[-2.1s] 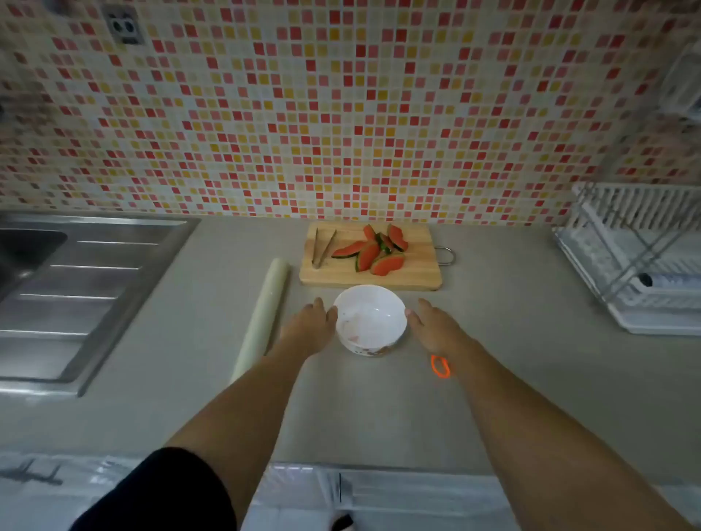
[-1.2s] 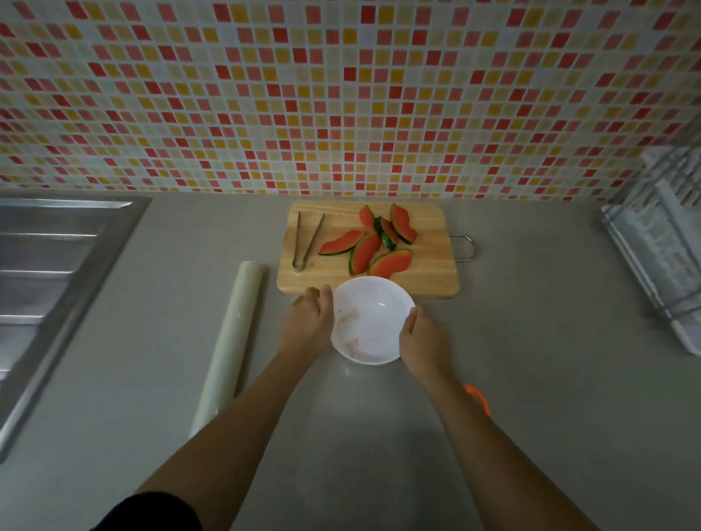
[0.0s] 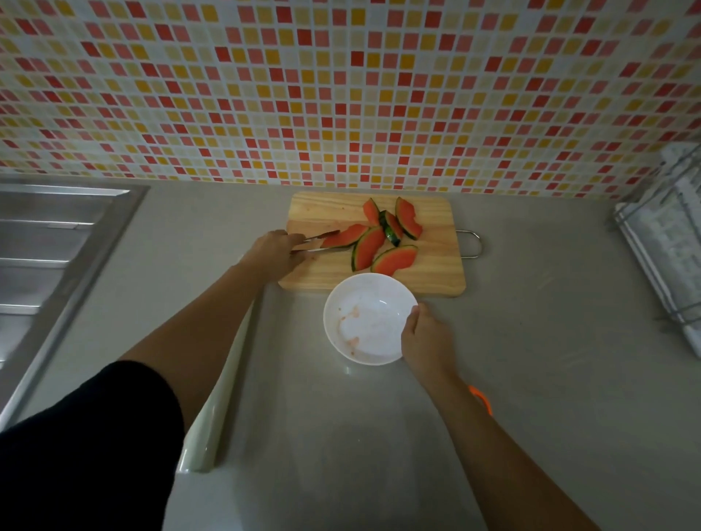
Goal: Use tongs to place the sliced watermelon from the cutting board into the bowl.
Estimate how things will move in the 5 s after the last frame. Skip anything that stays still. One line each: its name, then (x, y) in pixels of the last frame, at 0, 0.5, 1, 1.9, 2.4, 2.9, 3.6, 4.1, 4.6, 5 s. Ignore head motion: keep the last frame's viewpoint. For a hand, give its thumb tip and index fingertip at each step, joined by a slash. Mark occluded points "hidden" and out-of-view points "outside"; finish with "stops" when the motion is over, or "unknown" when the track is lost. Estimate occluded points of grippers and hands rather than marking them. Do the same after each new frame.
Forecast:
metal tongs: (314, 243) (318, 241) (321, 319) (371, 253) (364, 255) (338, 250) (333, 257) (355, 247) (349, 245) (336, 304)
watermelon slice: (345, 237) (338, 231) (363, 309) (361, 319) stops
watermelon slice: (394, 259) (394, 259) (394, 259) (394, 259) (396, 259) (382, 253) (379, 336) stops
watermelon slice: (368, 249) (368, 249) (368, 249) (368, 249) (368, 249) (368, 249) (368, 249) (370, 246) (366, 244) (372, 304)
left hand: (306, 248)/(301, 238) (308, 248)/(304, 253) (315, 320)/(318, 319) (361, 250)/(351, 254) (354, 258)/(348, 261) (328, 253)/(327, 261) (322, 253)/(310, 258) (352, 254)/(341, 262) (335, 244)/(326, 251) (320, 303)/(320, 309)

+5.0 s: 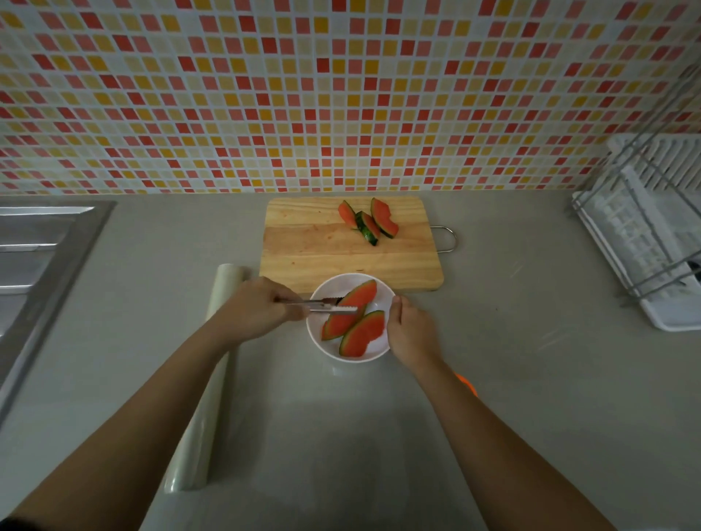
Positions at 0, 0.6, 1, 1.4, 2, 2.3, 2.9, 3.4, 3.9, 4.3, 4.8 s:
metal tongs: (319, 305) (339, 239) (348, 233) (325, 293) (318, 261) (332, 225) (326, 217) (314, 314) (333, 240) (384, 221) (357, 225)
watermelon slice: (355, 302) (339, 318) stops
watermelon slice with dark green rind: (368, 228) (368, 228) (366, 226) (355, 295) (352, 338) stops
small watermelon slice: (347, 214) (347, 214) (347, 214) (347, 214) (347, 214) (344, 213) (343, 204) (353, 306) (354, 313) stops
watermelon slice: (383, 217) (383, 217) (383, 217) (383, 217) (383, 217) (383, 217) (383, 217) (383, 217) (383, 217) (382, 217) (364, 226)
left hand: (303, 306)/(304, 312) (329, 242)/(315, 256) (338, 239)/(336, 246) (304, 292)/(299, 295) (302, 252)/(288, 256) (332, 229)/(319, 246) (321, 222)/(314, 238) (306, 316)/(306, 322) (327, 242)/(310, 261) (376, 227)/(375, 243) (344, 219)/(324, 225)

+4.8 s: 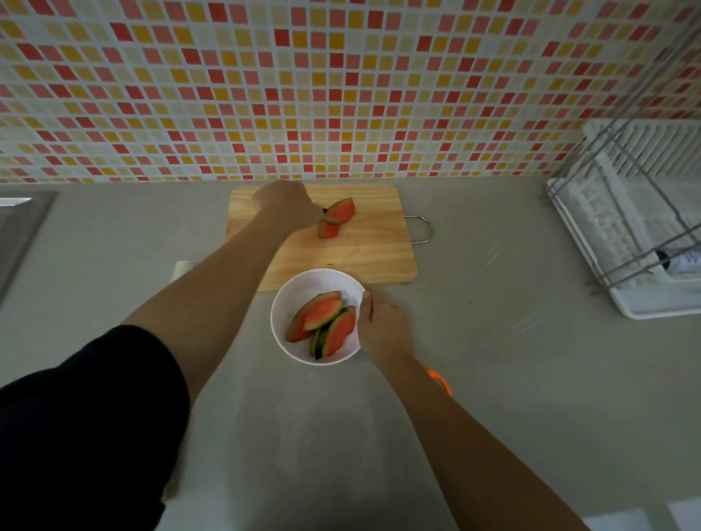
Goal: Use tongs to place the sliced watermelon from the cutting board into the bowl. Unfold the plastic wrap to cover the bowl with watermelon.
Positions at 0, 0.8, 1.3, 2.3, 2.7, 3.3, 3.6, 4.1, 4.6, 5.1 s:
white bowl: (318, 316) (318, 317) (318, 317) (320, 317) (319, 317) (320, 317) (319, 317) (320, 353) (319, 351) (331, 370)
metal tongs: (326, 217) (299, 226) (276, 230) (247, 239) (255, 225) (253, 226) (254, 238) stops
watermelon slice: (336, 217) (314, 229) (299, 219) (315, 360) stops
roll of plastic wrap: (182, 269) (182, 269) (182, 269) (182, 269) (182, 269) (182, 269) (182, 269) (182, 269) (172, 373) (248, 299)
left hand: (313, 210)/(291, 217) (289, 239)/(282, 231) (269, 237)/(264, 237) (248, 249)/(239, 259) (261, 235)/(241, 236) (255, 231)/(241, 235) (270, 301)/(276, 320) (255, 321)/(263, 327) (171, 332)/(161, 367) (229, 269)/(239, 277)
right hand: (367, 293)/(365, 308) (367, 292)/(365, 306) (367, 291)/(365, 307) (367, 291)/(365, 308) (366, 290)/(364, 306) (366, 292)/(364, 309) (368, 295)/(365, 314) (371, 323)/(369, 342) (369, 323)/(367, 335) (341, 350)/(329, 341)

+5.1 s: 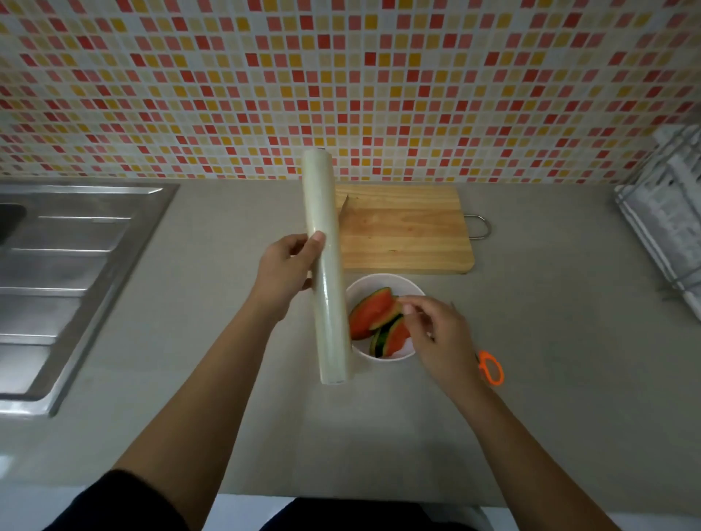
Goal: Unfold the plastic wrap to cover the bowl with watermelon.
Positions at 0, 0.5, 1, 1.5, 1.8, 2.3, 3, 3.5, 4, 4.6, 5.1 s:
roll of plastic wrap: (326, 266) (356, 247) (357, 257) (373, 274) (381, 273) (389, 270) (390, 273) (394, 281) (405, 297) (407, 307) (410, 309)
left hand: (320, 231)/(324, 243) (346, 210)/(344, 222) (342, 217)/(337, 225) (358, 236)/(358, 246) (368, 234)/(368, 252) (379, 242)/(383, 261) (377, 249)/(395, 274) (384, 255)/(401, 285) (393, 270)/(410, 300) (398, 279)/(418, 300) (400, 279)/(418, 300)
right hand: (406, 307)/(396, 301) (385, 335)/(384, 327) (401, 342)/(398, 354) (388, 364)/(395, 363) (404, 352)/(401, 356) (415, 342)/(409, 349) (401, 317)/(400, 316) (428, 298)/(422, 302) (428, 298)/(424, 303) (433, 263)/(433, 267) (429, 238)/(427, 249)

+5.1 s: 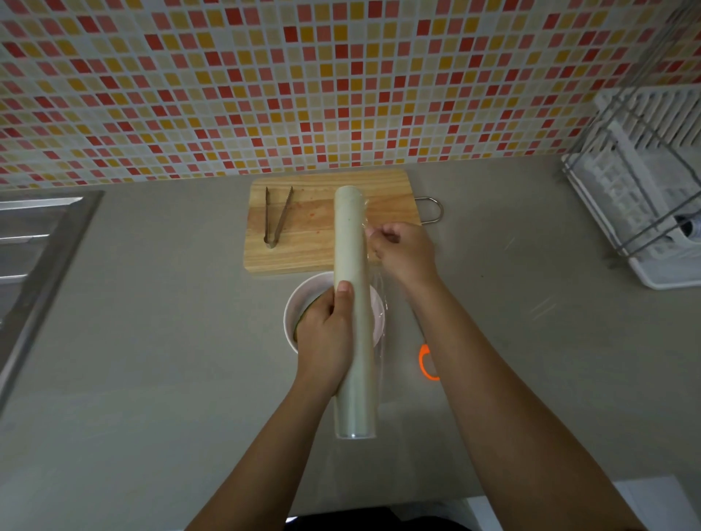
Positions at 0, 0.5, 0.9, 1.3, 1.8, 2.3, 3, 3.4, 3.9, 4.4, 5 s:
roll of plastic wrap: (353, 312) (353, 311) (339, 302) (346, 302) (343, 305) (344, 311) (336, 302) (342, 282) (339, 284) (331, 294) (334, 299)
left hand: (340, 281)/(364, 300) (343, 280)/(367, 301) (324, 275)/(350, 305) (331, 271)/(358, 295) (326, 276)/(355, 298) (347, 284)/(364, 301) (326, 275)/(349, 284) (330, 259)/(344, 260) (359, 263)/(331, 265) (333, 264)/(329, 275) (339, 271)/(320, 286)
right hand: (372, 231)/(371, 243) (371, 196)/(368, 213) (394, 208)/(368, 231) (375, 257)/(342, 295) (384, 253)/(361, 279) (375, 259)/(362, 271) (383, 268)/(357, 304) (378, 295)/(368, 319) (386, 295)/(383, 317) (394, 302)/(389, 322) (390, 307)/(379, 321)

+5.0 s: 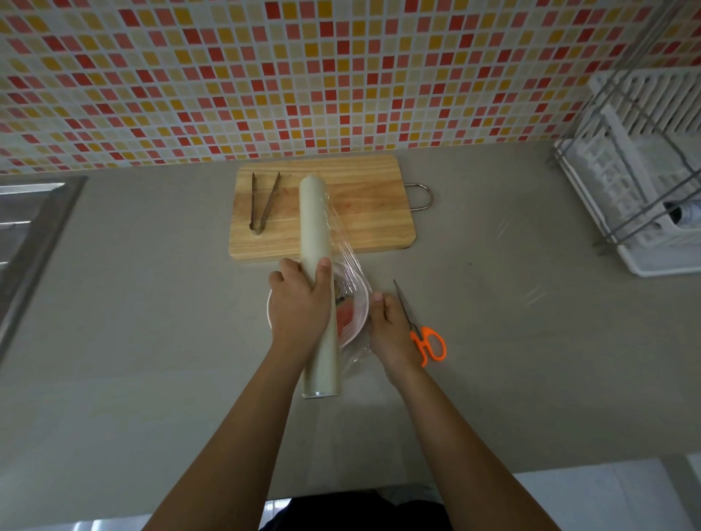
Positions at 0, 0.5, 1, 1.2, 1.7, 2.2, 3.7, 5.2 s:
roll of plastic wrap: (318, 286) (314, 287) (319, 289) (321, 291) (329, 298) (335, 300) (329, 297) (282, 306)
left hand: (322, 258)/(303, 273) (320, 257)/(303, 273) (323, 258)/(305, 274) (327, 260)/(307, 274) (327, 264)/(315, 276) (335, 266)/(322, 280) (324, 261)/(322, 284) (278, 276)/(292, 292)
right hand: (375, 294)/(364, 309) (392, 263)/(374, 272) (340, 213)/(334, 236) (352, 215)/(347, 231) (366, 214)/(359, 229) (354, 197)/(355, 200) (361, 247)/(357, 273) (379, 269)/(378, 283)

